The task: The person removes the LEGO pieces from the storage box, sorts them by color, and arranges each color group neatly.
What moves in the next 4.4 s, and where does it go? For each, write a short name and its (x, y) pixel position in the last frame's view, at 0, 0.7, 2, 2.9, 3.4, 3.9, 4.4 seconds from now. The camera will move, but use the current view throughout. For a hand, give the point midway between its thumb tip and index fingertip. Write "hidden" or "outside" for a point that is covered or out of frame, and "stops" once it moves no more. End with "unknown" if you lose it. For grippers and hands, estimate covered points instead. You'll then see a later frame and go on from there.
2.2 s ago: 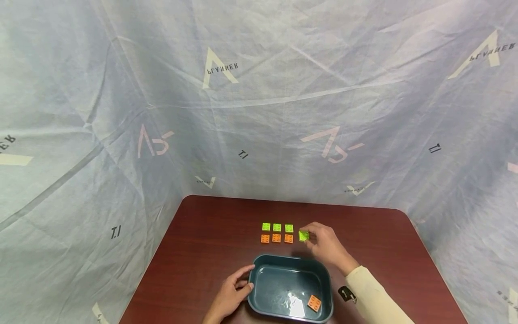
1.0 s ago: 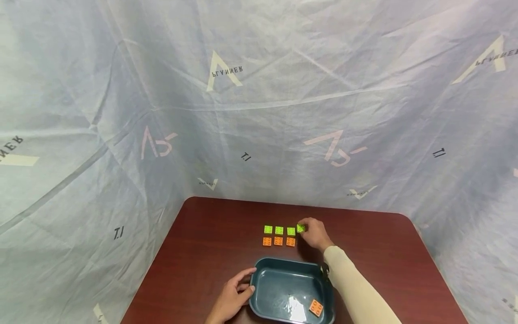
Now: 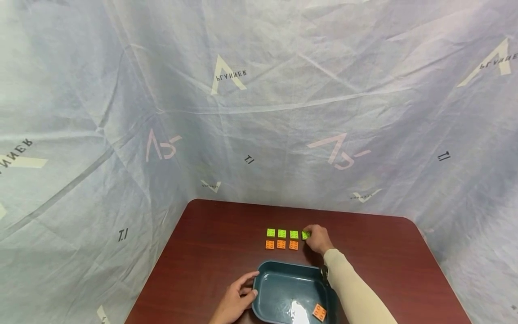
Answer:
right hand: (307, 237) (307, 236) (309, 225) (308, 257) (309, 285) (312, 304) (313, 312)

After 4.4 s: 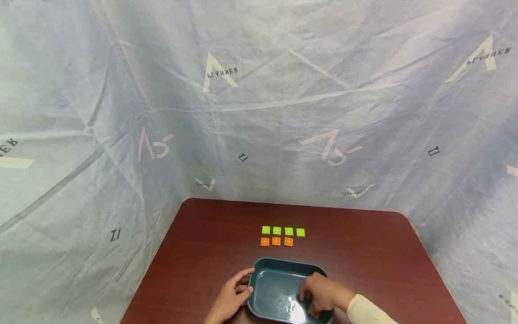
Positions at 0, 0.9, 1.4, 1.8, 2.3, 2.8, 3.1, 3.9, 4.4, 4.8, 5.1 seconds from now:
orange square LEGO brick: hidden hidden (308, 300) (307, 297) (309, 286) (308, 268) (306, 259) (298, 235) (300, 234) (300, 236) (299, 240)
right hand: (307, 307) (310, 312) (309, 308) (306, 305) (305, 291) (305, 270) (303, 261) (296, 238) (300, 236) (300, 238) (299, 241)

